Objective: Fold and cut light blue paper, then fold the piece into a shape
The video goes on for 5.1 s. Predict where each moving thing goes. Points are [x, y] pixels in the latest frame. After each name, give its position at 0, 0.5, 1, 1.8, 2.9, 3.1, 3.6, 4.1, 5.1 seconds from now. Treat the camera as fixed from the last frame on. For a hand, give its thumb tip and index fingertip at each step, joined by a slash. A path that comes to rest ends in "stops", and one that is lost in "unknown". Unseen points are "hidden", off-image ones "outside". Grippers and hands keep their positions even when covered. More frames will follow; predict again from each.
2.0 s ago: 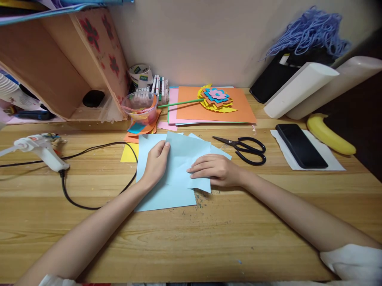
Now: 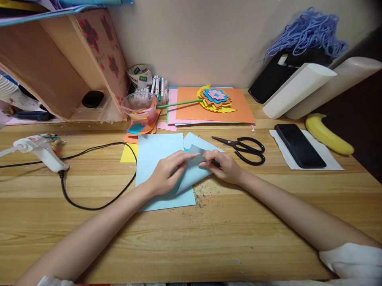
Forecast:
light blue square paper piece: [191, 169] [190, 168] [190, 168] [192, 176] [192, 179] stops
left hand: [186, 165]/[199, 156] [187, 157]/[186, 161] [184, 159]/[191, 144] [187, 157]/[192, 144] [190, 159]/[185, 169] stops
right hand: [202, 166]/[207, 165] [200, 165]/[199, 151] [202, 160]/[204, 162] [199, 161]/[201, 164] [198, 161]/[199, 165] stops

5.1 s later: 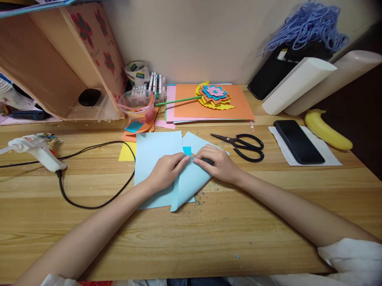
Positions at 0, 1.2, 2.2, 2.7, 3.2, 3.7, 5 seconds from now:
light blue square paper piece: [190, 179] [188, 163] [200, 159] stops
left hand: [190, 159]/[182, 169] [176, 149]/[168, 163] [181, 152]/[179, 168] [185, 154]/[182, 170] [182, 152]/[179, 168] stops
right hand: [195, 162]/[197, 165] [202, 148]/[204, 134] [200, 155]/[195, 152] [200, 154]/[198, 151] [199, 156]/[201, 154] [202, 149]/[205, 155] [205, 144]/[207, 158]

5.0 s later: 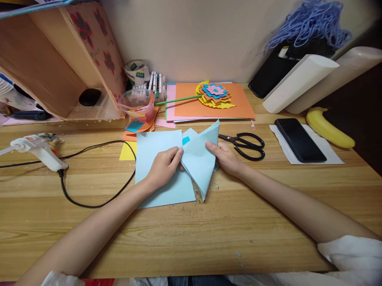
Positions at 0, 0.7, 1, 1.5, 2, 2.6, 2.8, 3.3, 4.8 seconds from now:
right hand: [206, 143]/[207, 157] [205, 144]/[203, 155] [203, 146]/[200, 155] [208, 141]/[204, 155] [202, 150]/[200, 154] [203, 148]/[199, 153] [203, 148]/[200, 152] [207, 141]/[210, 154] [204, 145]/[209, 155]

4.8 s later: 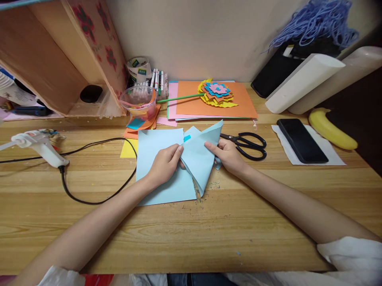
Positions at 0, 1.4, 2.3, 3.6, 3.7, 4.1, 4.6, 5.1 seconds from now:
right hand: [206, 143]/[211, 153] [207, 143]/[214, 159] [201, 154]/[197, 151] [202, 149]/[199, 153] stops

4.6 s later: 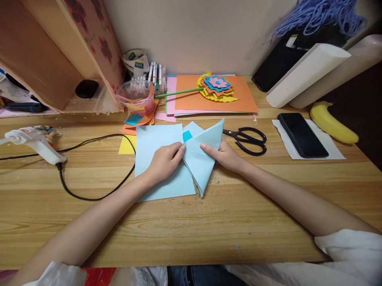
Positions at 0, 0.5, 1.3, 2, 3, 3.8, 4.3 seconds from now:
right hand: [201, 146]/[198, 151] [201, 147]/[198, 152] [201, 146]/[196, 150] [198, 154]/[193, 145] [201, 147]/[195, 149] stops

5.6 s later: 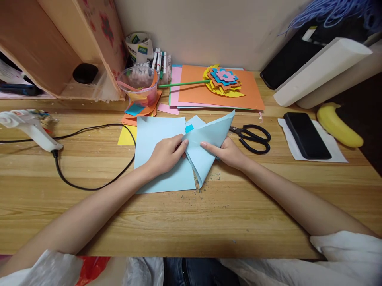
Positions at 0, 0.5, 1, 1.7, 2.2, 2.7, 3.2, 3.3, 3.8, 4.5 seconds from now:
light blue square paper piece: [205, 146] [205, 146] [205, 146] [205, 139] [201, 135] [197, 138] [194, 137] stops
left hand: [189, 141]/[184, 154] [189, 141]/[184, 153] [189, 141]/[185, 153] [194, 145]/[188, 143] [193, 146]/[193, 140] [192, 142]/[191, 135] [189, 141]/[188, 134] [189, 141]/[189, 134] [189, 141]/[188, 134] [190, 142]/[188, 138]
right hand: [202, 145]/[197, 142] [202, 144]/[198, 142] [203, 143]/[199, 141] [200, 146]/[203, 160] [205, 137]/[205, 159] [201, 142]/[203, 165] [200, 142]/[205, 158] [202, 140]/[206, 159] [220, 123]/[221, 143] [226, 119]/[221, 144]

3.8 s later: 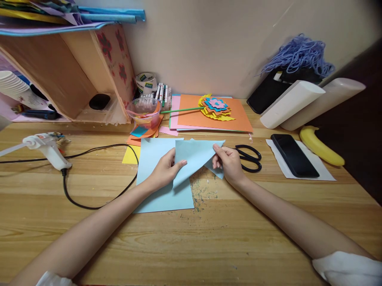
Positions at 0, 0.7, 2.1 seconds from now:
left hand: [188, 160]/[187, 154] [189, 162]/[187, 158] [192, 172]/[185, 181]
right hand: [214, 145]/[216, 163] [219, 142]/[216, 164] [196, 169]/[197, 187]

